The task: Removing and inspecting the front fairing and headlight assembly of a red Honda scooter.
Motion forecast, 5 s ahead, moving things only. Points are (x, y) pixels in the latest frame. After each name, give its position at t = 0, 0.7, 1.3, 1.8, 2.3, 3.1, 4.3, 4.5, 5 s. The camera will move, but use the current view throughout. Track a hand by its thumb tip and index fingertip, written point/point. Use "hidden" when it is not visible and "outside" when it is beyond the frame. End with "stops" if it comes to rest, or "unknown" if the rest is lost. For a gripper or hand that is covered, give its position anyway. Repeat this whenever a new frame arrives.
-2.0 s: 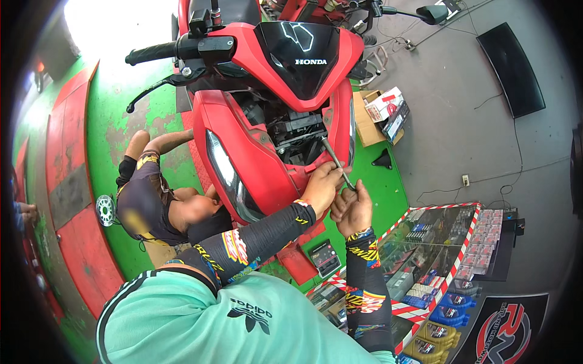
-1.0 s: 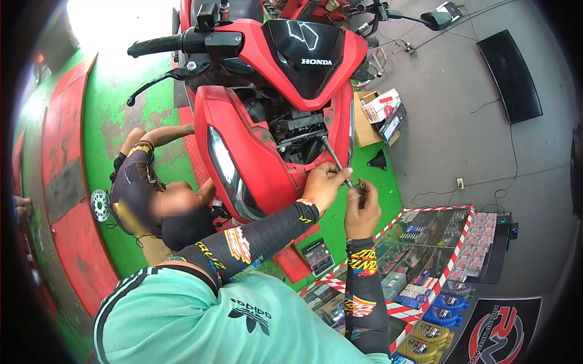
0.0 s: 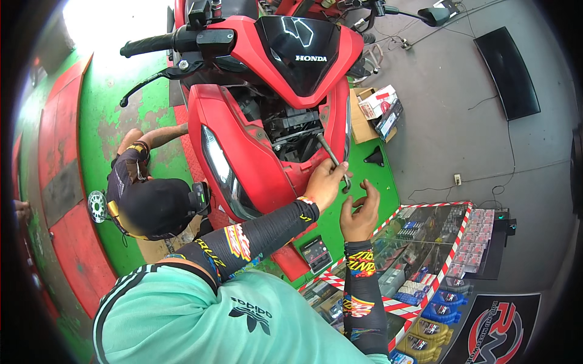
left hand: (345, 161)/(346, 167) (341, 159)/(348, 168) (336, 156)/(342, 166) (332, 157)/(337, 166) (333, 155)/(330, 167) (329, 157)/(335, 165) (331, 157)/(336, 165) (333, 156)/(337, 163) (329, 155)/(336, 159)
right hand: (354, 193)/(363, 187) (356, 184)/(338, 197) (345, 180)/(338, 185) (352, 178)/(338, 185) (336, 186)/(343, 184) (347, 175)/(333, 191) (348, 175)/(331, 188) (341, 185)/(351, 182) (332, 172)/(328, 178)

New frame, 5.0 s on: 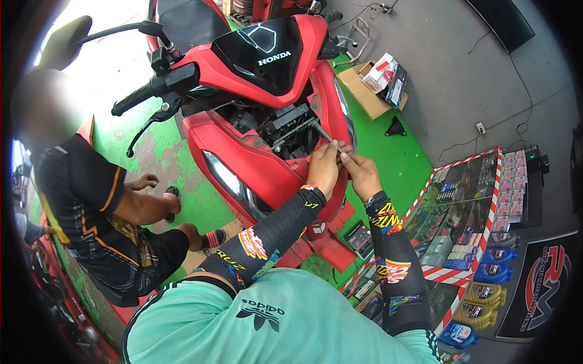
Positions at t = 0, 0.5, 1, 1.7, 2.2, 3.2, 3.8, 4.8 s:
L-shaped metal socket wrench: (332, 141) (288, 179) (263, 165) (295, 132) (315, 144) (306, 134) (309, 125) (333, 120)
left hand: (333, 141)/(343, 142) (292, 179)/(294, 173) (269, 166)/(265, 157) (305, 138)/(303, 123) (324, 131)/(320, 103) (306, 140)/(305, 130) (319, 123)/(313, 107) (346, 111)/(343, 87)
right hand: (341, 157)/(340, 163) (320, 182)/(326, 168) (286, 167)/(289, 152) (290, 166)/(290, 159) (289, 164)/(290, 155) (322, 138)/(325, 128) (321, 138)/(324, 130) (320, 132)/(322, 126)

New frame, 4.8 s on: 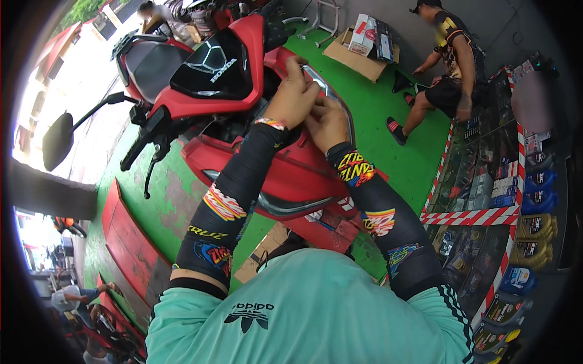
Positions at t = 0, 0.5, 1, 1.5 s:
L-shaped metal socket wrench: (310, 98) (392, 189) (381, 240) (372, 270)
left hand: (315, 85)/(303, 64) (219, 167)/(202, 148) (189, 142)/(189, 139) (185, 149)/(194, 144)
right hand: (304, 114)/(305, 108) (385, 209)/(385, 207) (385, 287)/(381, 291) (374, 271)/(374, 273)

